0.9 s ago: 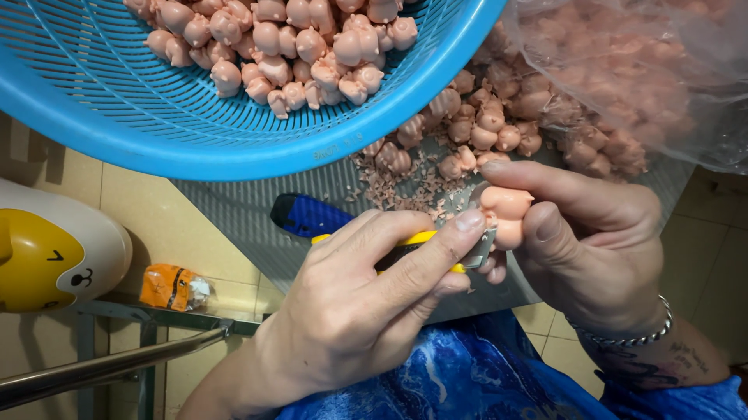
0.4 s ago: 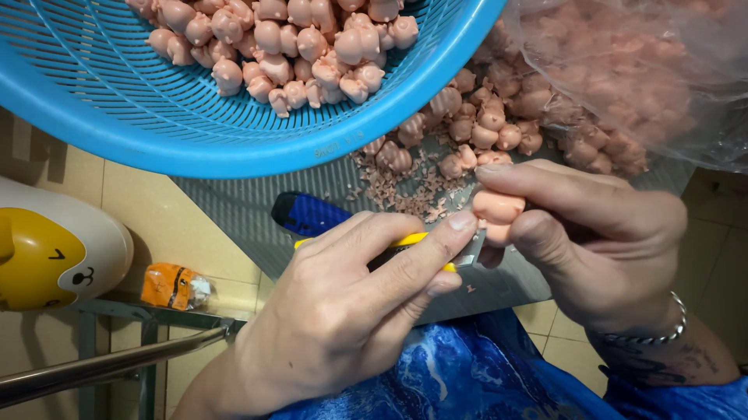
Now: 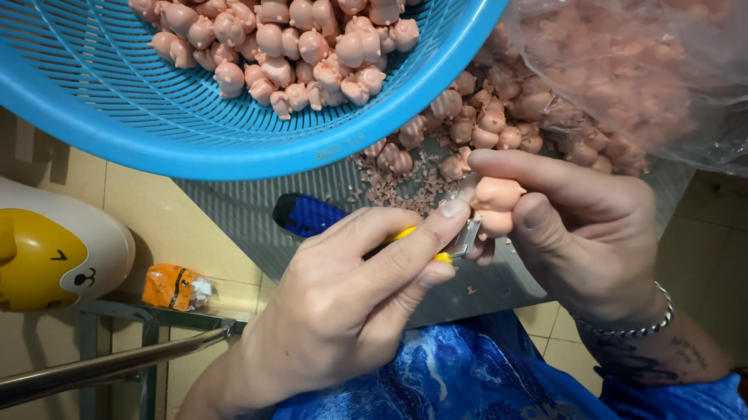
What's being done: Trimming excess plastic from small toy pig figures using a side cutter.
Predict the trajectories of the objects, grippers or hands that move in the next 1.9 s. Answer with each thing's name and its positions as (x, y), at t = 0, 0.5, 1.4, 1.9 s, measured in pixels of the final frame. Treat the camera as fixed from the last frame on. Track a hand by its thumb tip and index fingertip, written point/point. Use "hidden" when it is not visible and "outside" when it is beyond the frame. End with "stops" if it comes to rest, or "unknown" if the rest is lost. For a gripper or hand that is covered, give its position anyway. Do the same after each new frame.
yellow utility knife: (423, 243) (393, 236) (432, 237) (449, 242)
left hand: (444, 272)/(459, 215) (406, 251)/(404, 189) (437, 252)/(444, 195) (455, 258)/(458, 203)
right hand: (521, 212)/(489, 160) (511, 72)/outside (516, 203)/(517, 147) (510, 214)/(517, 156)

